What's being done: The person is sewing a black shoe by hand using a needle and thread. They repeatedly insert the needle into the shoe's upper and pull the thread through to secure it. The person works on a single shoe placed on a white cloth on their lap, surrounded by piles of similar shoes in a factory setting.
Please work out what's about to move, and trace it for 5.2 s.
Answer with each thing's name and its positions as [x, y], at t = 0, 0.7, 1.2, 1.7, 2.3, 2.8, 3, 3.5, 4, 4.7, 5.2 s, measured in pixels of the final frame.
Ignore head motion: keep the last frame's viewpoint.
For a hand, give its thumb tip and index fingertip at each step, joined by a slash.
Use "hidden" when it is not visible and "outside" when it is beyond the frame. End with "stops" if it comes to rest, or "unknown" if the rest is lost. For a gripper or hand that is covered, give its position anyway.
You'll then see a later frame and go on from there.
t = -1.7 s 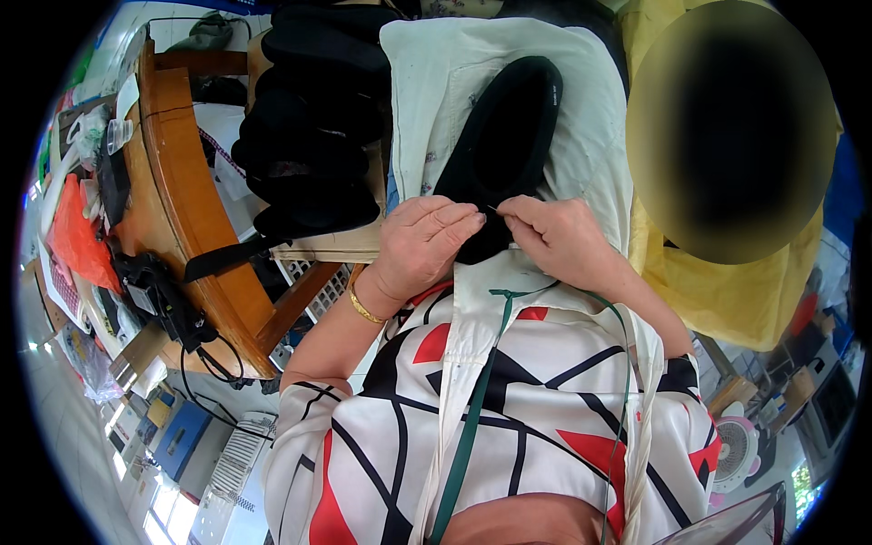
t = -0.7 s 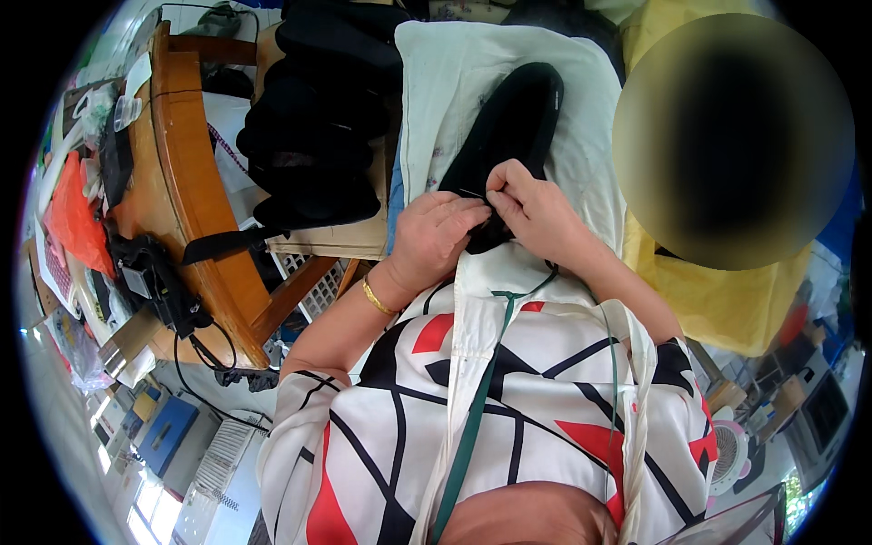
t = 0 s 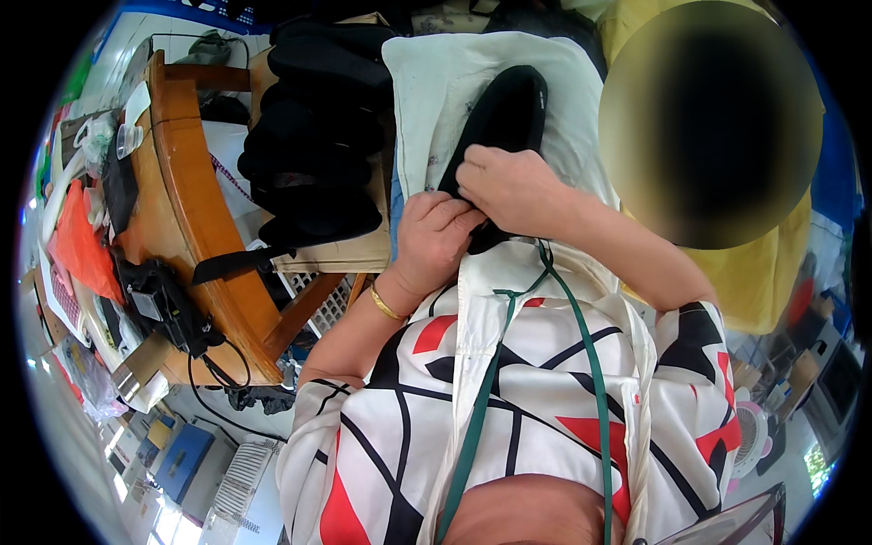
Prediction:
sewing needle with thread: [461, 188] [472, 136] [488, 164] [489, 206] [487, 206] [483, 208] [486, 209] [467, 191] [470, 190] [448, 156] [458, 110]
right hand: [471, 191]/[477, 186] [471, 139]/[477, 159] [505, 173]/[502, 173] [514, 218]/[504, 208] [518, 222]/[502, 208] [502, 221]/[502, 214] [501, 221]/[502, 212] [483, 200]/[492, 191] [482, 194]/[491, 191] [453, 155]/[467, 154] [459, 108]/[456, 131]

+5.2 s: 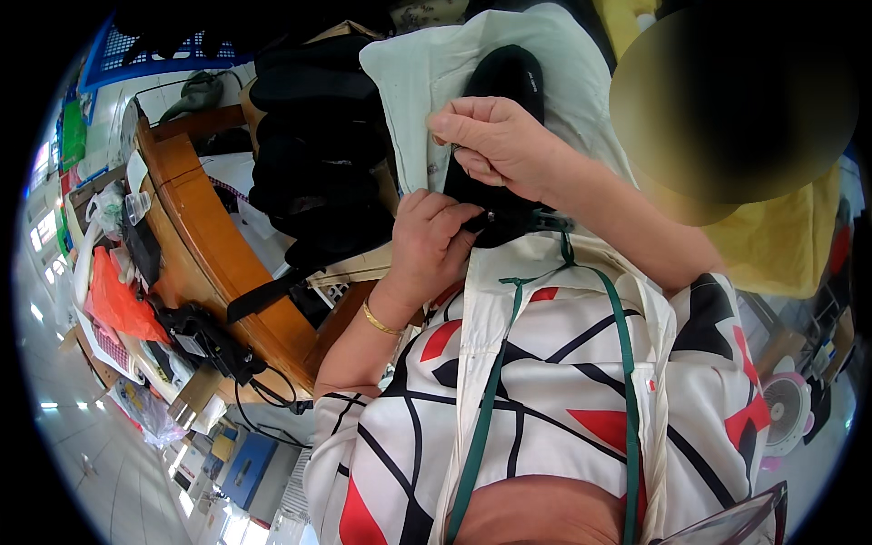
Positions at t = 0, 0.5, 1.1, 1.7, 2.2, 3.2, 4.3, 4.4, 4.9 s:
black cloth shoe: [496, 143] [489, 154] [464, 149] [433, 175] [433, 166] [442, 158] [440, 166] stops
sewing needle with thread: [432, 120] [451, 89] [483, 96] [451, 151] [452, 120] [422, 198] [434, 141] stops
left hand: [470, 229]/[476, 213] [478, 219]/[471, 206] [418, 210]/[395, 193] [354, 93]/[350, 98] [385, 107]/[380, 141] [415, 118]/[390, 131] [415, 135]/[410, 139] [414, 133]/[413, 137] [409, 129]/[414, 138]
right hand: [430, 118]/[436, 142] [457, 88]/[457, 111] [505, 125]/[502, 119] [440, 158]/[463, 147] [447, 145]/[475, 147] [448, 217]/[444, 206] [452, 151]/[452, 140] [449, 156]/[451, 144] [458, 154]/[455, 145]

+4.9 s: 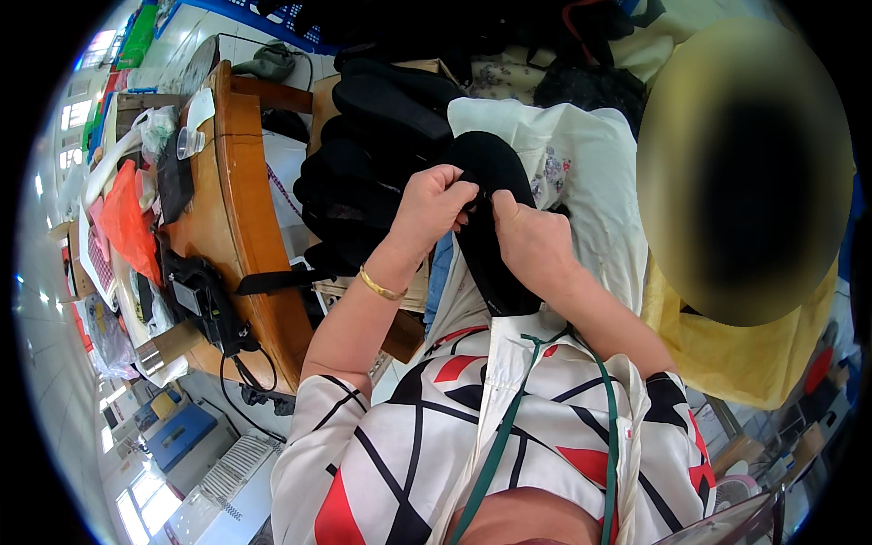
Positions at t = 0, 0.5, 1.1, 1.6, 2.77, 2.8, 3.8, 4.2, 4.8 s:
black cloth shoe: [486, 225] [489, 225] [489, 227] [498, 237] [504, 229] [505, 230] [517, 306] [530, 307] [526, 302]
sewing needle with thread: [488, 198] [488, 194] [485, 189] [475, 176] [538, 218] [540, 215] [577, 287] [590, 317] [551, 275]
left hand: [474, 185]/[475, 194] [475, 185]/[475, 193] [477, 184]/[478, 191] [481, 188]/[478, 194] [489, 190]/[478, 189] [490, 189]/[478, 185] [527, 274]/[552, 261] [565, 286]/[540, 284] [535, 284]/[525, 280]
right hand: [504, 220]/[505, 211] [506, 212]/[505, 205] [496, 193]/[502, 190] [488, 171]/[494, 169] [544, 239]/[564, 249] [544, 234]/[565, 245] [581, 296]/[595, 296] [596, 321]/[595, 316] [567, 287]/[566, 282]

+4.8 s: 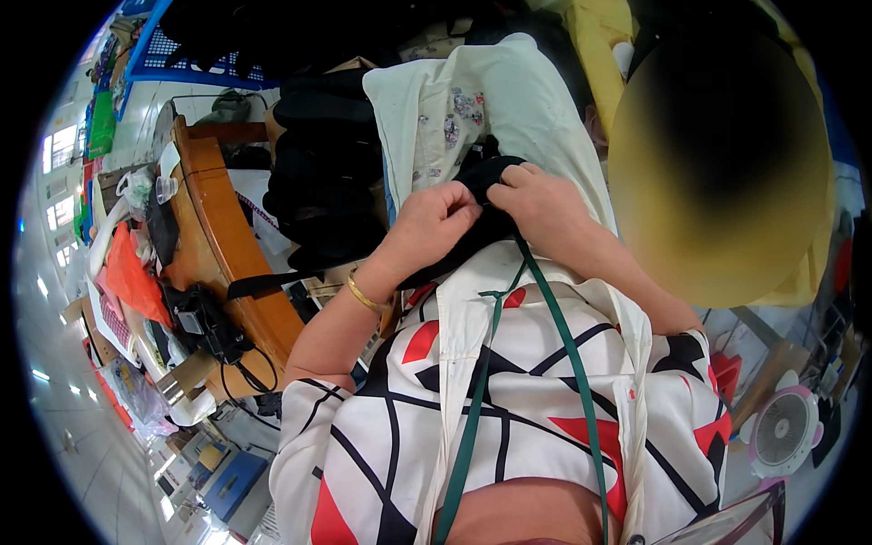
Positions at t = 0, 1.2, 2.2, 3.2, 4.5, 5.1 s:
black cloth shoe: [466, 229] [465, 219] [440, 225] [440, 225] [444, 216] [423, 188]
sewing needle with thread: [488, 199] [503, 183] [480, 264] [508, 280] [520, 168] [463, 191]
left hand: [476, 213]/[467, 213] [484, 195]/[461, 188] [503, 271]/[502, 265] [510, 284]/[513, 274] [469, 229]/[463, 226] [459, 180]/[460, 178]
right hand: [509, 207]/[506, 202] [515, 178]/[516, 179] [511, 234]/[535, 224] [511, 226]/[523, 212] [525, 150]/[518, 160] [476, 216]/[473, 203]

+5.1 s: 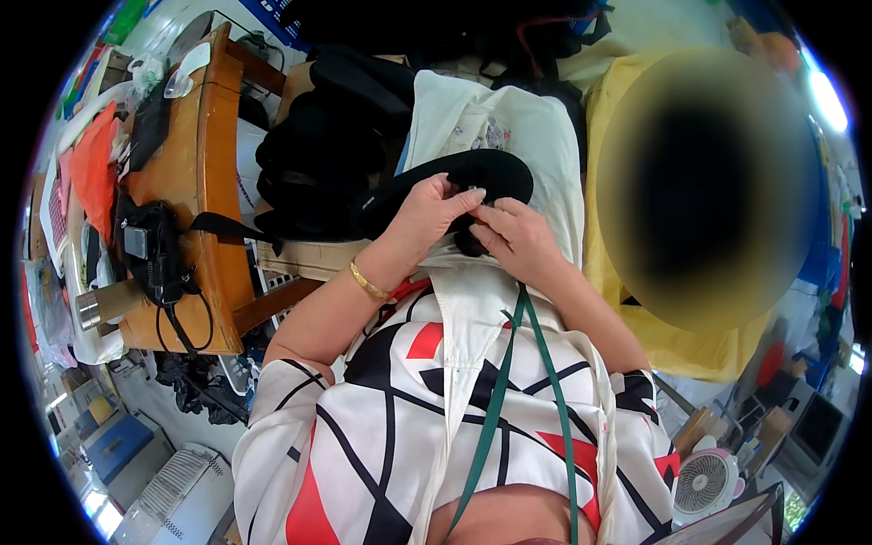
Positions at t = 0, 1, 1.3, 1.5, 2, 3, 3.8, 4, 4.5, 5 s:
black cloth shoe: [447, 188] [421, 189] [442, 136] [446, 132] [475, 149] hidden hidden hidden hidden hidden
sewing needle with thread: [480, 204] [470, 169] [530, 116] [522, 139] [534, 145] [555, 159] [479, 173] [465, 183] [402, 165] [395, 131]
length of black thread: hidden hidden hidden hidden hidden hidden [384, 218] [411, 200] [369, 181] [378, 128]
left hand: [478, 193]/[477, 193] [468, 204]/[454, 205] [411, 134]/[449, 145] [397, 121]/[457, 131] [428, 137]/[471, 147] [295, 215]/[306, 235] [383, 223]/[380, 216] [407, 203]/[402, 198] [364, 183]/[360, 188] [371, 127]/[367, 129]
right hand: [483, 229]/[484, 217] [472, 172]/[483, 178] [541, 121]/[532, 130] [533, 133]/[525, 143] [509, 128]/[504, 149] [576, 123]/[562, 140] [487, 170]/[484, 172] [473, 180]/[472, 179] [411, 172]/[404, 161] [401, 122]/[402, 134]

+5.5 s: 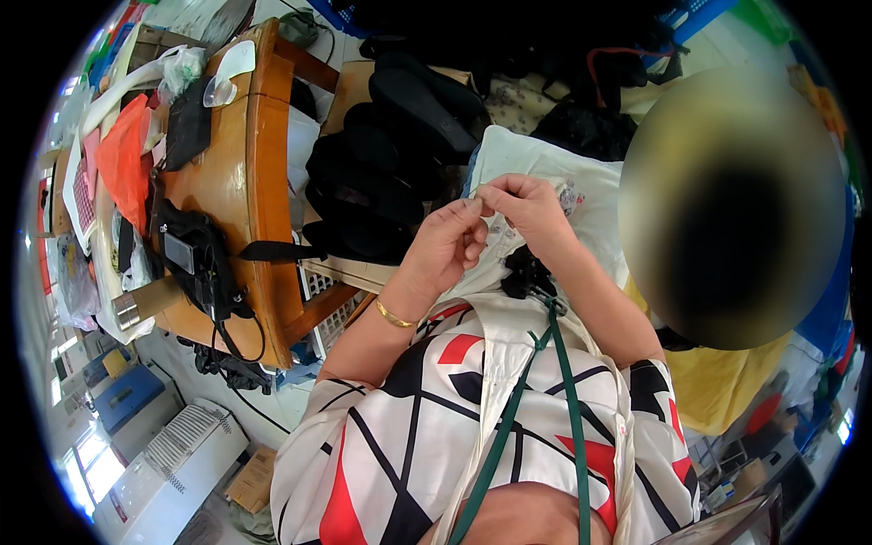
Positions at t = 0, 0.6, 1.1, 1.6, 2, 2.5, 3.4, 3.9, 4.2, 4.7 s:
sewing needle with thread: [477, 196] [480, 197] [498, 198] [519, 207] [526, 203] [526, 210] [522, 221] [504, 215] [495, 221] [485, 222]
length of black thread: [474, 199] [477, 200] [501, 218] [510, 207] [516, 199] [507, 193] [494, 206] [489, 201] [485, 211] [481, 212]
left hand: [477, 203]/[486, 210] [471, 198]/[479, 201] [492, 215]/[497, 224] [496, 199]/[500, 201] [531, 217]/[534, 219] [522, 216]/[525, 215] [490, 221]/[492, 224] [480, 201]/[492, 218] [490, 239]/[488, 256] [485, 234]/[483, 224]
right hand: [482, 190]/[482, 199] [491, 194]/[486, 199] [504, 193]/[501, 198] [545, 199]/[534, 196] [545, 197]/[533, 198] [541, 204]/[534, 208] [533, 203]/[529, 216] [508, 216]/[512, 224] [498, 218]/[500, 225] [491, 230]/[495, 230]

